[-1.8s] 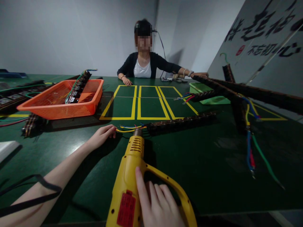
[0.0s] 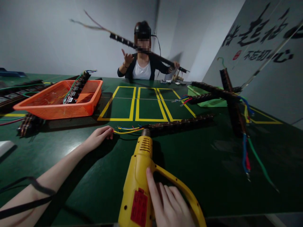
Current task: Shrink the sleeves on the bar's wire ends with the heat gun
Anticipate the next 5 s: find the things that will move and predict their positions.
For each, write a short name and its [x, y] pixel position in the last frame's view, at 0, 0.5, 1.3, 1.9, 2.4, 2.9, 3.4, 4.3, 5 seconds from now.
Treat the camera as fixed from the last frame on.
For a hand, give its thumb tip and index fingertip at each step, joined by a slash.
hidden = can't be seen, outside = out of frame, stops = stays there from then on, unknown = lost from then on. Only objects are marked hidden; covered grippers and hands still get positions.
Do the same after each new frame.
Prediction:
yellow heat gun: [139, 180] [98, 183] [146, 178] [125, 178] [100, 182] [118, 183] [146, 173] [96, 183] [117, 184]
right hand: [159, 205]/[151, 171] [117, 197]/[108, 167] [164, 196]/[155, 165] [136, 207]/[138, 166] [114, 198]/[109, 168] [134, 201]/[125, 171] [141, 218]/[158, 166] [112, 200]/[104, 171] [135, 202]/[124, 172]

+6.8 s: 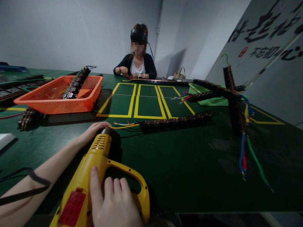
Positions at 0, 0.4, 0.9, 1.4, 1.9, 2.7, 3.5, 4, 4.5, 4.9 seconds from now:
yellow heat gun: [88, 177] [100, 178] [138, 169] [124, 171] [93, 174] [139, 166] [116, 171] [98, 173] [102, 166] [108, 167]
left hand: [108, 124]/[111, 129] [110, 125]/[111, 129] [112, 124]/[112, 129] [112, 124]/[114, 130] [110, 122]/[113, 128] [112, 124]/[112, 131] [118, 132]/[121, 129] [111, 132]/[115, 127] [112, 129]/[112, 127] [113, 131]/[111, 129]
right hand: [97, 198]/[96, 165] [109, 206]/[106, 167] [139, 202]/[146, 159] [134, 201]/[135, 162] [103, 190]/[99, 163] [135, 204]/[150, 155] [122, 196]/[124, 163] [104, 196]/[105, 162] [80, 226]/[109, 155] [124, 199]/[135, 173]

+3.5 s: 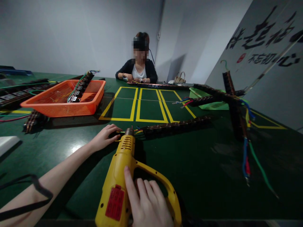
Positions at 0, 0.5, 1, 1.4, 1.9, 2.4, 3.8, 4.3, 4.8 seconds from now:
yellow heat gun: [120, 175] [101, 177] [106, 170] [111, 171] [125, 173] [120, 175] [126, 173] [101, 175] [108, 178]
left hand: [120, 135]/[123, 132] [114, 136]/[117, 130] [115, 133]/[114, 131] [116, 135]/[113, 132] [116, 135]/[112, 134] [115, 129]/[113, 133] [114, 130]/[113, 134] [114, 128]/[109, 134] [112, 130]/[109, 134]
right hand: [125, 202]/[128, 167] [106, 201]/[108, 165] outside/[112, 159] [127, 205]/[138, 178] [143, 203]/[156, 187] [133, 209]/[148, 185] [138, 206]/[154, 187] [112, 214]/[130, 189] [122, 214]/[140, 192]

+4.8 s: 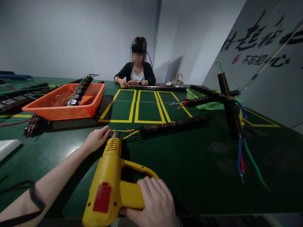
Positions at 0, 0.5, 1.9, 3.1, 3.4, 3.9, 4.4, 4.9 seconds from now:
yellow heat gun: [107, 177] [127, 175] [122, 176] [101, 177] [121, 175] [127, 172] [100, 174] [106, 175]
left hand: [111, 131]/[108, 135] [112, 133]/[112, 136] [112, 134]/[112, 137] [113, 136]/[114, 134] [114, 132]/[114, 137] [116, 133]/[115, 130] stops
right hand: [120, 209]/[138, 190] [147, 203]/[157, 186] [141, 211]/[146, 178] [113, 213]/[125, 178] [139, 208]/[145, 180] [144, 204]/[150, 181] [113, 207]/[125, 180] [122, 207]/[132, 180]

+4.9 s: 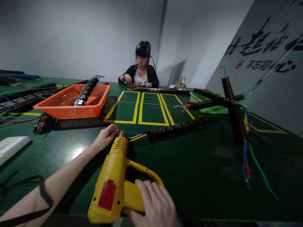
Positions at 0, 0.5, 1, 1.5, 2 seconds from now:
yellow heat gun: [113, 174] [131, 174] [131, 174] [110, 172] [110, 171]
right hand: [128, 207]/[137, 181] [152, 203]/[155, 178] [152, 203]/[147, 178] [121, 202]/[128, 180] [119, 204]/[126, 173]

